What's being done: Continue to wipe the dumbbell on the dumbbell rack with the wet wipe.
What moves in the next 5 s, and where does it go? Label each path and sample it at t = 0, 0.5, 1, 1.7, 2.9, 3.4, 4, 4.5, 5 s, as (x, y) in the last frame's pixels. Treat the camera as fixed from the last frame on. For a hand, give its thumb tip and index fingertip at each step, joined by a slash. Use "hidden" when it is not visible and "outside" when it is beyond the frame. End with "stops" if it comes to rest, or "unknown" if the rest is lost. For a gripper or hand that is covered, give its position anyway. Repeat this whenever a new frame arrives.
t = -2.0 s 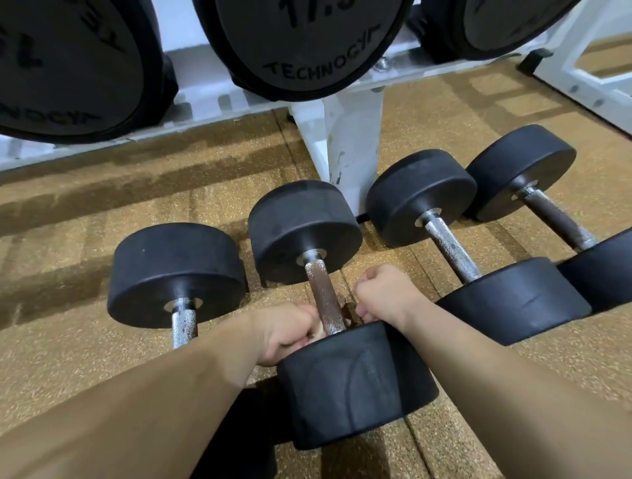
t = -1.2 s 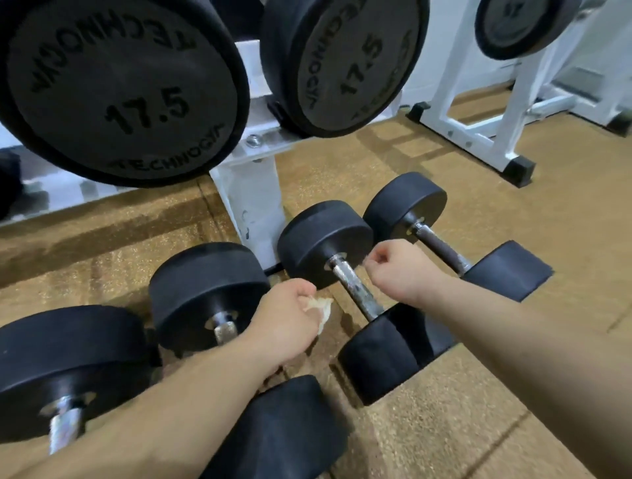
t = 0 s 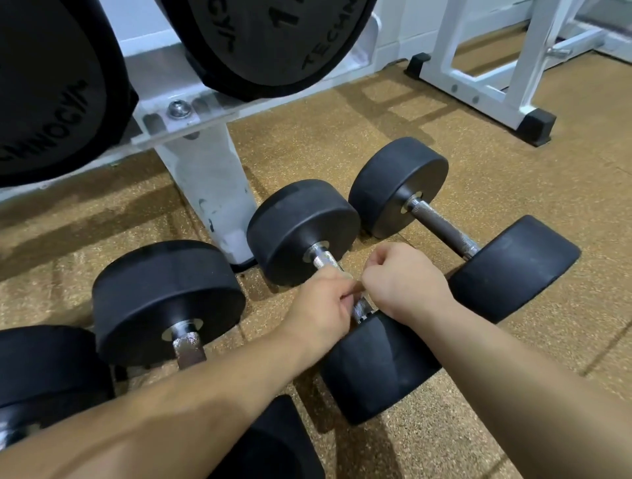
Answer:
crumpled wet wipe: (353, 286) (347, 271) (341, 263) (332, 252) (349, 315) (333, 297) (327, 258) (309, 271) (337, 257)
left hand: (349, 290)/(359, 296) (344, 271)/(349, 271) (358, 292)/(360, 301) (329, 324)/(337, 307) (316, 322)/(319, 299) (318, 320)/(315, 298) (342, 286)/(325, 246) (307, 272)/(313, 269) (331, 304)/(346, 292)
right hand: (374, 271)/(369, 275) (373, 270)/(372, 275) (369, 277)/(364, 275) (346, 258)/(347, 257) (375, 302)/(363, 315) (355, 298)/(335, 305) (339, 259)/(331, 264) (353, 264)/(359, 278) (362, 273)/(361, 282)

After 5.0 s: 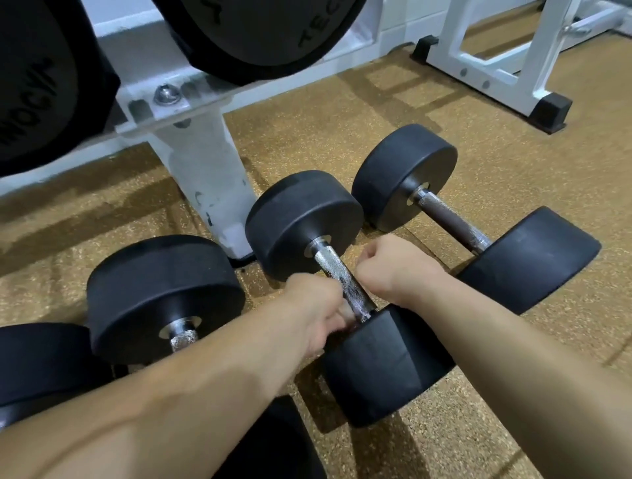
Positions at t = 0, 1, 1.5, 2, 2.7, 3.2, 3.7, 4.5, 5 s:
crumpled wet wipe: (339, 251) (412, 215) (438, 208) (456, 203) (411, 235) (455, 247) (451, 199) hidden hidden
left hand: (333, 300)/(348, 287) (403, 219)/(416, 231) (446, 197)/(446, 196) (446, 205)/(450, 207) (407, 231)/(410, 228) (452, 240)/(471, 224) (443, 208)/(453, 197) (442, 205)/(448, 211) (441, 210)/(456, 215)
right hand: (365, 268)/(364, 277) (481, 176)/(490, 187) (510, 185)/(506, 206) (508, 188)/(517, 206) (507, 190)/(515, 209) (505, 194)/(514, 209) (505, 196)/(511, 212) (523, 193)/(512, 198) (524, 191)/(509, 204)

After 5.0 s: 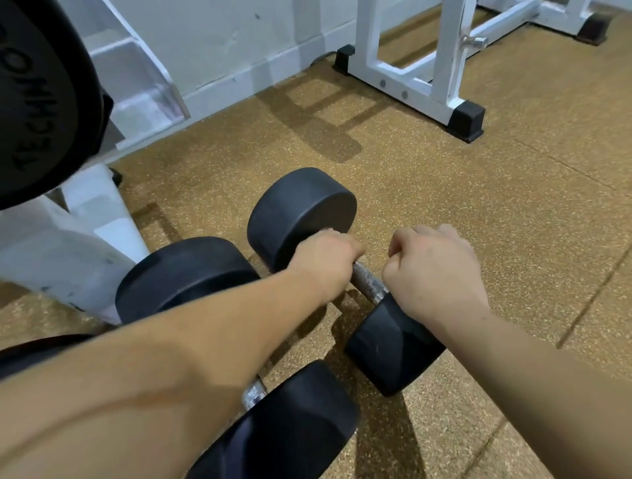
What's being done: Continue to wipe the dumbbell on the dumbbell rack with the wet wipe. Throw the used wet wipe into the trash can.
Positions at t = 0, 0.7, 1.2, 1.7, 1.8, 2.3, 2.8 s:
crumpled wet wipe: hidden (301, 320) (75, 455) hidden hidden hidden hidden
left hand: (335, 262)/(352, 266) (278, 302)/(305, 289) (68, 431)/(70, 417) unknown
right hand: (399, 250)/(395, 256) (397, 248)/(397, 231) (90, 427)/(101, 432) unknown

